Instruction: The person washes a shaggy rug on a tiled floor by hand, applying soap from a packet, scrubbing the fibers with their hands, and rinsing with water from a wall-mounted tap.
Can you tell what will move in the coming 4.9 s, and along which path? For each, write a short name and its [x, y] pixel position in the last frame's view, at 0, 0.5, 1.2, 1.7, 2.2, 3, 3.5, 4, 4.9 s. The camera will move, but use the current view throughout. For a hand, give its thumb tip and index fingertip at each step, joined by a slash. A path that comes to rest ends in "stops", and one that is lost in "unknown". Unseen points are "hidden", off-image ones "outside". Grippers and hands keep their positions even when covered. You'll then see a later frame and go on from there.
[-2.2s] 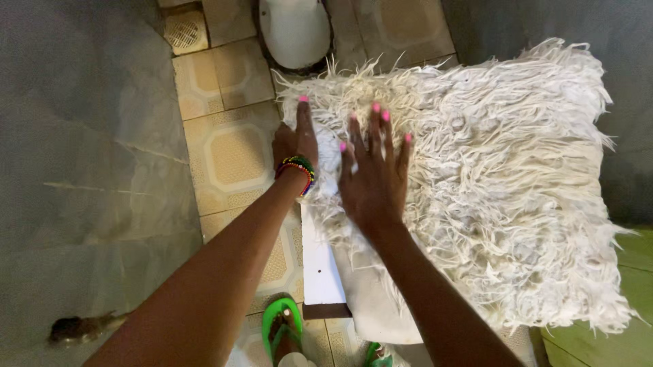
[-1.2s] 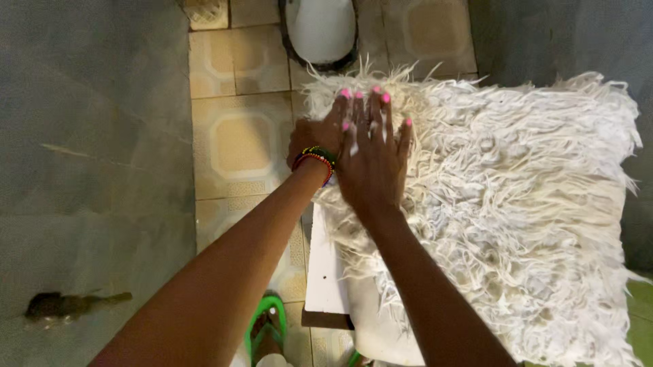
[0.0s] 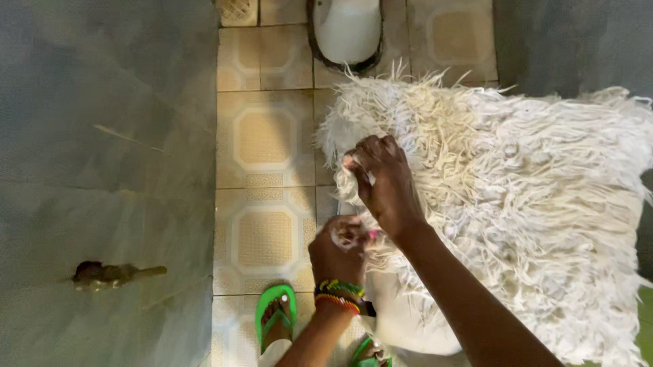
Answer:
white shaggy rug: [490, 219] [491, 213] [481, 211] [477, 222] [483, 231] [469, 227] [467, 222] [460, 221] [454, 216]
left hand: [369, 235]/[360, 224] [360, 239]/[356, 224] [366, 244]/[357, 227] [341, 242]/[336, 231] [328, 144]/[329, 146] [321, 179]/[316, 168] [342, 167]/[299, 173] [368, 216]/[332, 215] [318, 219]/[304, 198]
right hand: [358, 176]/[351, 164] [388, 216]/[385, 214] [385, 246]/[379, 240] [349, 163]/[371, 131] [363, 232]/[382, 187] [354, 226]/[348, 187] [355, 122]/[355, 92] [385, 245]/[381, 205] [378, 287]/[350, 267]

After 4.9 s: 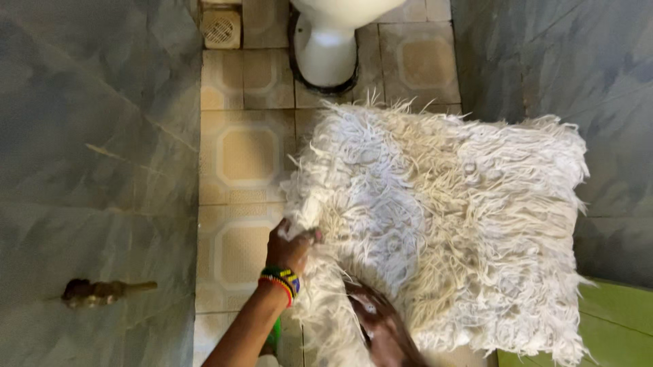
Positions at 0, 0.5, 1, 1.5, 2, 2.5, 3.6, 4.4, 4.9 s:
white shaggy rug: [437, 229] [439, 228] [439, 228] [441, 229] [434, 226] [449, 228] [446, 240] [455, 221] [445, 235]
left hand: [313, 233]/[299, 213] [308, 237]/[307, 219] [310, 238]/[310, 215] [304, 231]/[308, 238] [307, 253]/[305, 257] [375, 253]/[326, 203] [476, 223]/[453, 189] [466, 161]/[437, 121] [412, 147]/[399, 136]
right hand: [370, 296]/[343, 278] [365, 165]/[352, 163] [337, 223]/[335, 221] [330, 254]/[321, 247] [334, 173]/[331, 153] [418, 266]/[446, 229] [503, 180]/[511, 148] [487, 204]/[486, 195] [456, 278]/[451, 255]

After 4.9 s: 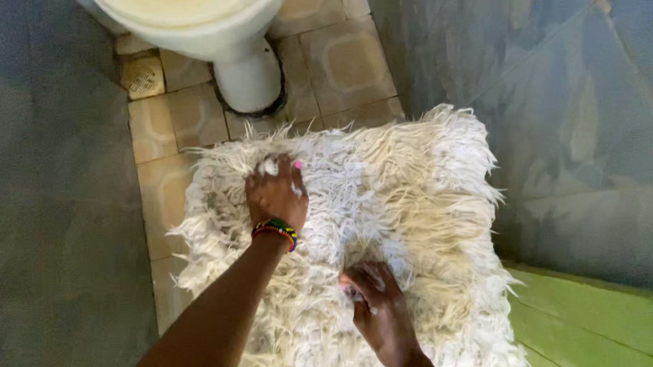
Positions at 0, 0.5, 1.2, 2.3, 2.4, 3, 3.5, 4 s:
white shaggy rug: [342, 253] [336, 248] [338, 246] [330, 240] [333, 243] [336, 242] [333, 229] [343, 242]
left hand: [295, 167]/[283, 157] [298, 176]/[281, 152] [291, 162]/[279, 155] [278, 162]/[265, 163] [281, 164]/[266, 165] [288, 168]/[269, 152] [291, 168]/[289, 132] [287, 177]/[285, 140]
right hand: [359, 296]/[345, 275] [325, 172]/[320, 164] [313, 176]/[313, 168] [436, 224]/[446, 203] [444, 174]/[459, 161] [360, 225]/[392, 192] [478, 182]/[506, 163] [439, 269]/[438, 280]

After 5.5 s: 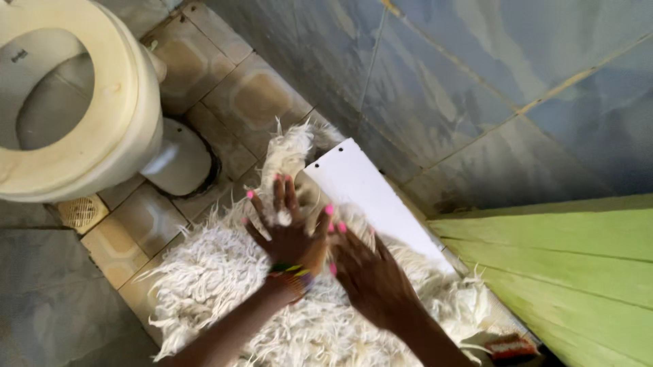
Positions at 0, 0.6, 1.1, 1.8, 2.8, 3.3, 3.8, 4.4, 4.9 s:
white shaggy rug: [301, 294] [313, 297] [301, 270] [306, 277] [300, 290] [311, 280] [321, 287] [321, 297] [325, 299]
left hand: [329, 213]/[286, 179] [283, 154]/[272, 136] [342, 243]/[320, 220] [334, 259]/[300, 228] [294, 240]/[259, 224] [253, 220]/[258, 202] [205, 255]/[180, 242] [239, 282]/[192, 292] [222, 272]/[207, 270]
right hand: [335, 272]/[332, 244] [362, 297]/[359, 255] [333, 198]/[325, 169] [338, 220]/[329, 213] [390, 316]/[377, 309] [294, 292]/[292, 252] [262, 328]/[236, 295] [297, 361]/[316, 343] [272, 349]/[283, 346]

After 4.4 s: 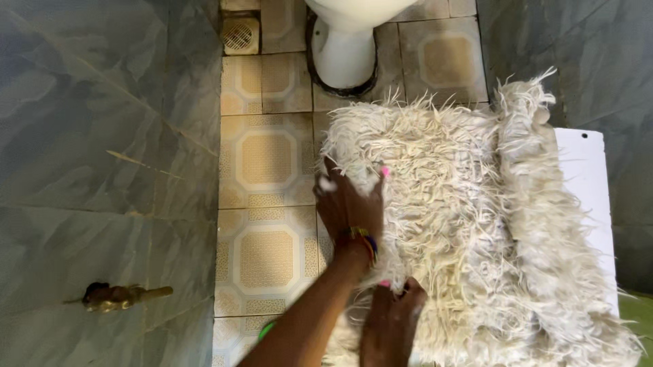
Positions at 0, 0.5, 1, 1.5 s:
white shaggy rug: [459, 240] [456, 245] [461, 235] [451, 218]
left hand: [378, 177]/[330, 155] [356, 159]/[331, 151] [367, 160]/[318, 130] [353, 110]/[347, 117]
right hand: [384, 281]/[401, 279] [376, 254]/[381, 260] [373, 260]/[384, 261] [366, 258]/[375, 261]

